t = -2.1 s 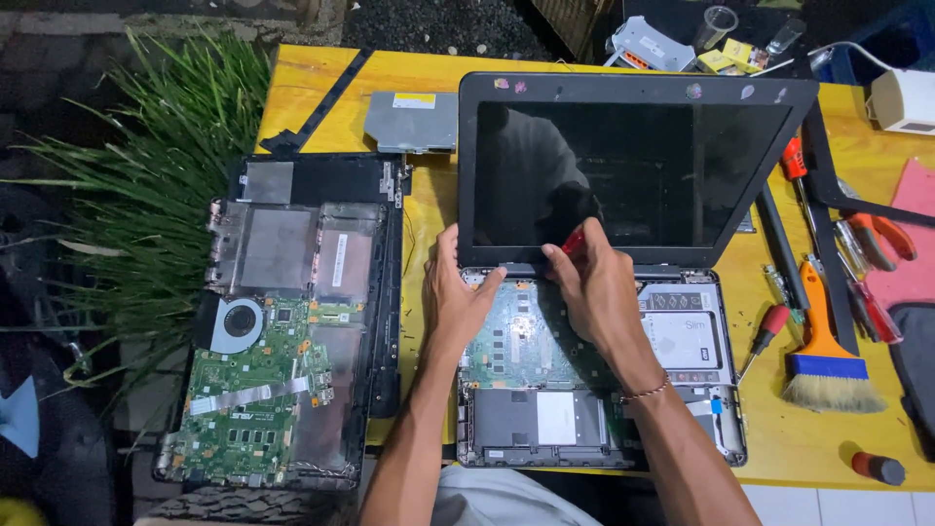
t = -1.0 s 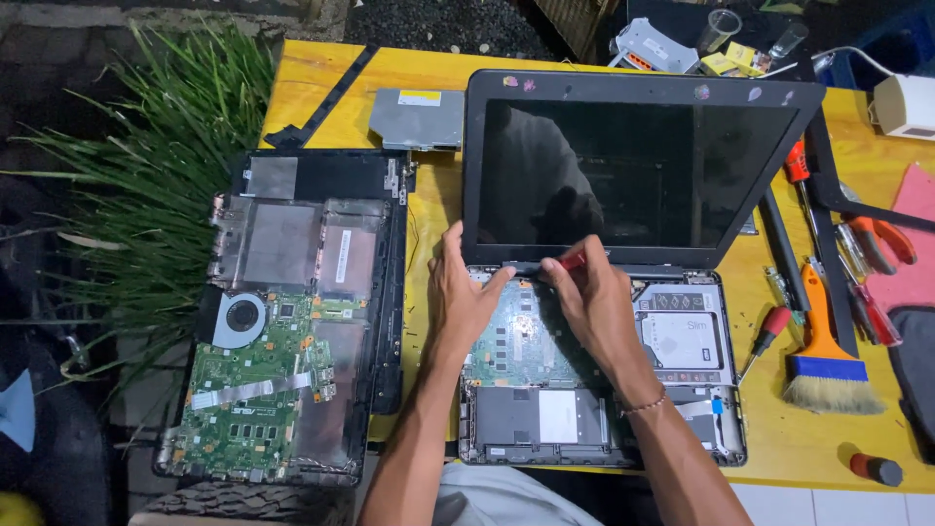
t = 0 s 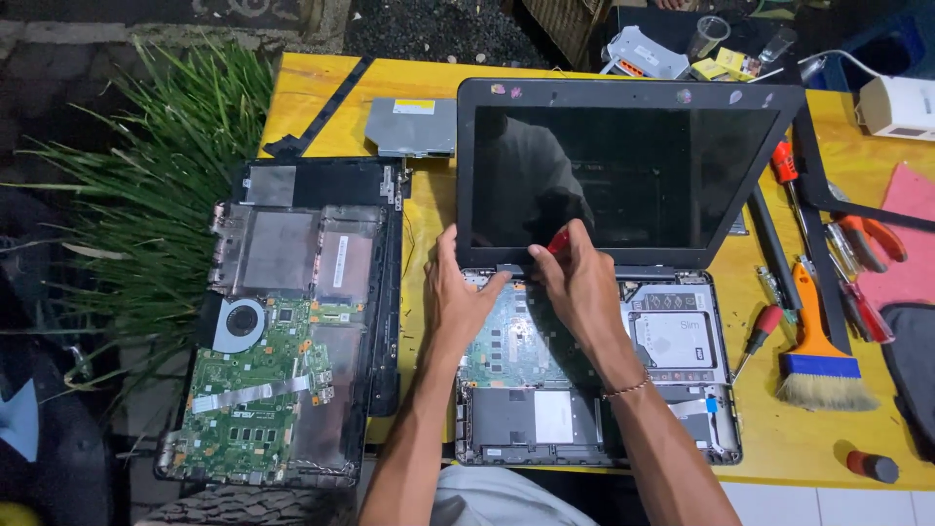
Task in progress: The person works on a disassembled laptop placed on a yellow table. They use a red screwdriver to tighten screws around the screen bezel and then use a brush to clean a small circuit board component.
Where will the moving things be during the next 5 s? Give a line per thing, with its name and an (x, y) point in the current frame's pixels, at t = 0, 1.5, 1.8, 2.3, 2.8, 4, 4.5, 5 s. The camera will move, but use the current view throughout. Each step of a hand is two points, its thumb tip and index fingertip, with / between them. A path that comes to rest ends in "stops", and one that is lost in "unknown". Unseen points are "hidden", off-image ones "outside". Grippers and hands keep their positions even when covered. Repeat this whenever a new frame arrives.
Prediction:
small red flat-handled tool: (558, 241) (602, 263) (612, 277) (714, 269) (699, 281) (690, 246) (745, 268) (705, 280)
right hand: (533, 253)/(545, 249) (577, 265)/(588, 261) (581, 278)/(599, 273) (682, 254)/(692, 260) (665, 277)/(682, 280) (665, 255)/(680, 251) (723, 257)/(724, 257) (695, 293)/(688, 283)

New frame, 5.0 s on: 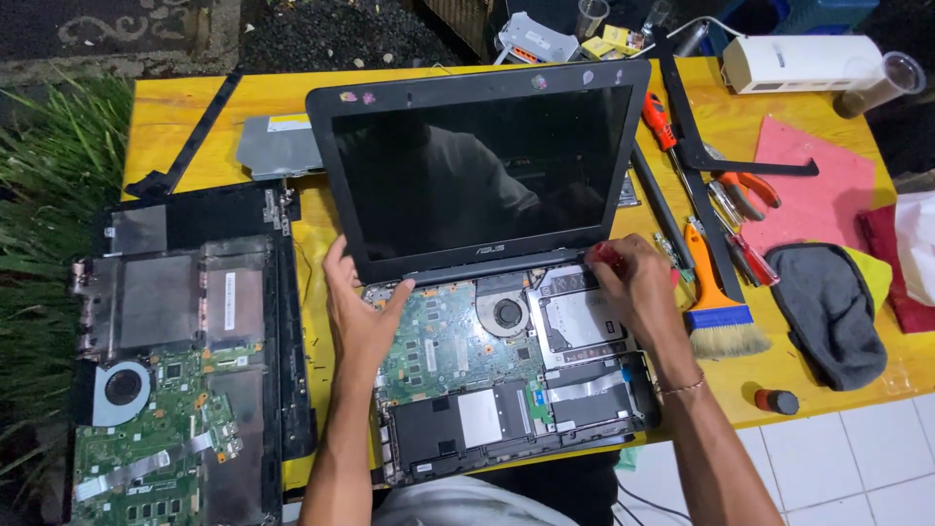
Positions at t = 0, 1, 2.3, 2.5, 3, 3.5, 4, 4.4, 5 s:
small red flat-handled tool: (603, 254) (642, 243) (642, 239) (642, 240) (615, 254) (634, 248) stops
left hand: (408, 280)/(340, 235) (439, 282)/(440, 277) (554, 268)/(573, 261) (546, 267)/(565, 262) (539, 276)/(566, 263) (518, 276)/(549, 266) (526, 269)/(538, 258) (543, 275)/(569, 261) (540, 269)/(569, 250)
right hand: (597, 268)/(589, 259) (617, 239)/(617, 235) (625, 233)/(623, 235) (623, 234)/(623, 237) (595, 249)/(599, 244) (615, 241)/(616, 243) (618, 238)/(617, 240) stops

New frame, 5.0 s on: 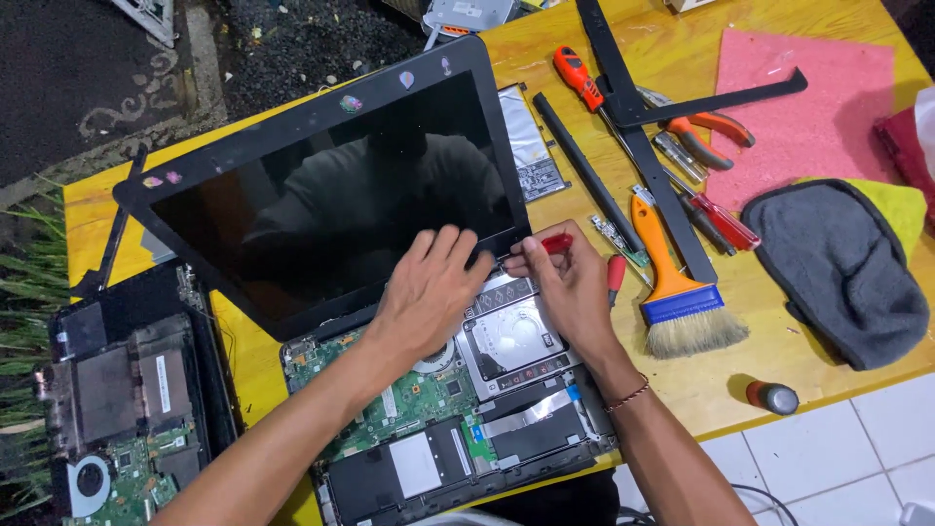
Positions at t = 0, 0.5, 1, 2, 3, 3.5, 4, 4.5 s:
small red flat-handled tool: (552, 244) (561, 249) (525, 265) (497, 236) (444, 276) (442, 275) (397, 305) (390, 287)
left hand: (458, 291)/(484, 265) (465, 267)/(491, 229) (466, 271)/(482, 237) (381, 315)/(392, 303) (386, 311)/(400, 299) (351, 324)/(358, 317) (351, 322)/(356, 317) (326, 337)/(330, 332)
right hand: (526, 242)/(524, 239) (536, 246)/(533, 245) (498, 269)/(503, 267) (474, 247)/(491, 255) (422, 292)/(430, 286) (418, 284)/(432, 285) (377, 323)/(380, 314) (371, 299)/(385, 296)

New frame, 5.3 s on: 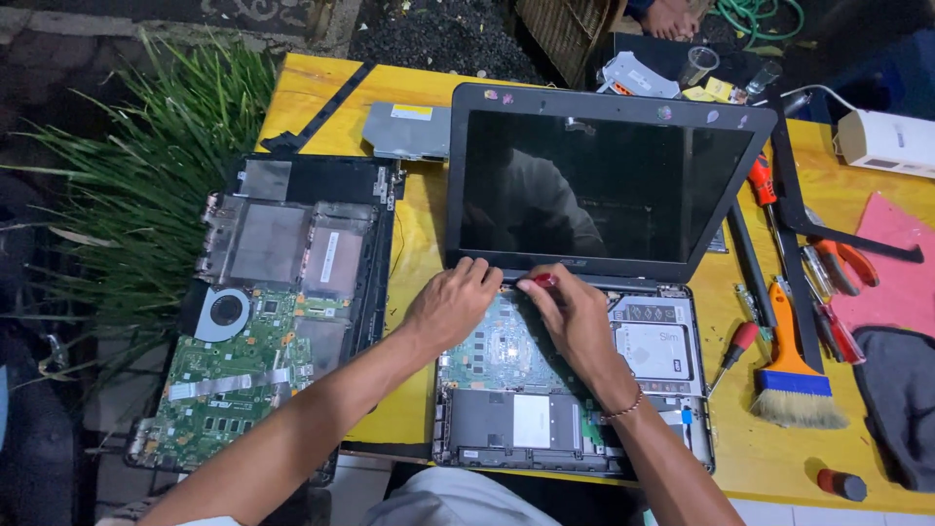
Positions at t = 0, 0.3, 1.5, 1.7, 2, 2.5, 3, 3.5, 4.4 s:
small red flat-handled tool: (542, 281) (538, 253) (544, 252) (542, 252) (542, 251) (580, 244) (736, 297) (703, 298) (694, 274)
left hand: (486, 282)/(490, 282) (474, 284)/(482, 280) (486, 281)/(432, 228) (483, 289)/(442, 236) (488, 283)/(448, 239) (494, 280)/(438, 233) stops
right hand: (520, 284)/(523, 279) (520, 259)/(524, 262) (522, 257)/(531, 260) (520, 257)/(529, 262) (522, 257)/(531, 263) (554, 243)/(557, 253) (726, 283)/(713, 287) (677, 289)/(679, 289) (673, 271)/(674, 280)

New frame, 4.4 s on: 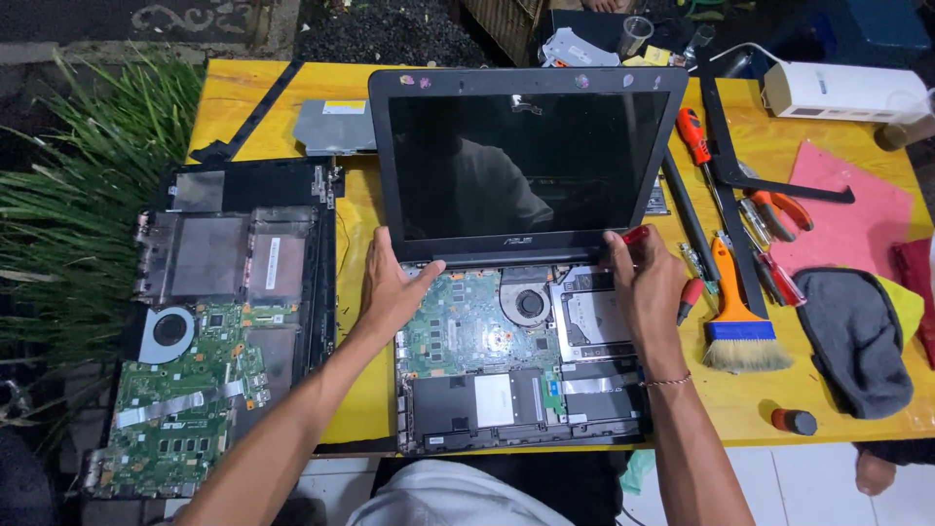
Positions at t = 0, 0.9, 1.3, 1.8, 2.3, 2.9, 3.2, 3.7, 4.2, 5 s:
small red flat-handled tool: (633, 237) (640, 258) (636, 254) (634, 251) (630, 251) (629, 245) (692, 248) (761, 252) (704, 197) (697, 204)
left hand: (442, 264)/(384, 229) (445, 276)/(395, 237) (444, 279)/(397, 241) (442, 276)/(394, 236) (437, 275)/(395, 236) (437, 270)/(388, 231) (438, 262)/(390, 226) (425, 253)/(386, 226) stops
right hand: (613, 236)/(616, 245) (619, 255)/(620, 255) (612, 259)/(616, 254) (611, 257)/(616, 250) (607, 257)/(611, 249) (608, 250)/(611, 246) (661, 248)/(658, 239) (738, 269)/(759, 263) (697, 217)/(704, 209) (681, 296)/(699, 311)

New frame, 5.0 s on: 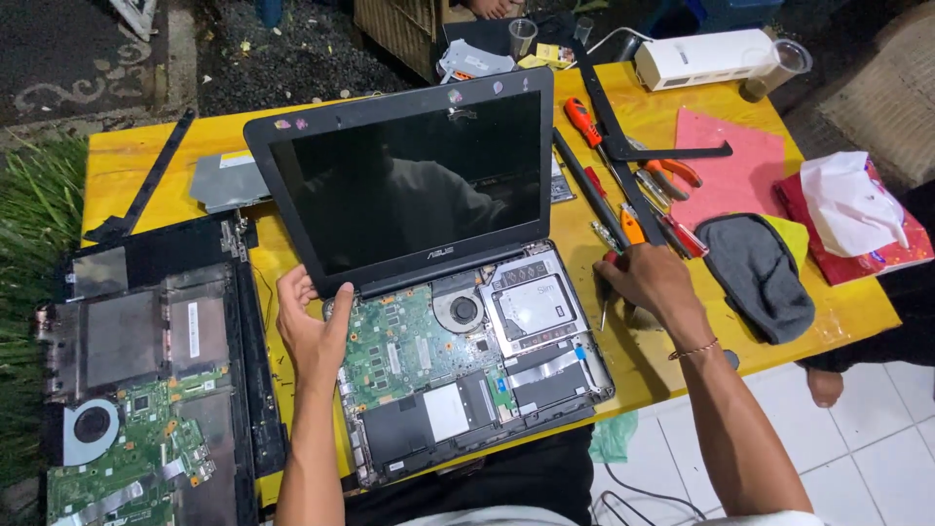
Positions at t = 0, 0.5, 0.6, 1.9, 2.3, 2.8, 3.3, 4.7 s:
red and black screwdriver: (606, 273) (648, 252) (652, 260) (606, 370) (472, 419) (636, 340) (633, 362) (607, 283)
left hand: (348, 287)/(307, 270) (343, 283)/(295, 265) (341, 281)/(287, 262) (511, 361)/(514, 345) (442, 384)/(454, 360) (377, 399)/(381, 380) (388, 399)/(372, 376) (370, 432)/(348, 401)
right hand: (599, 270)/(620, 280) (640, 245)/(633, 260) (656, 251)/(640, 257) (593, 375)/(590, 368) (459, 413)/(449, 388) (620, 337)/(620, 337) (612, 360)/(618, 349) (605, 288)/(613, 274)

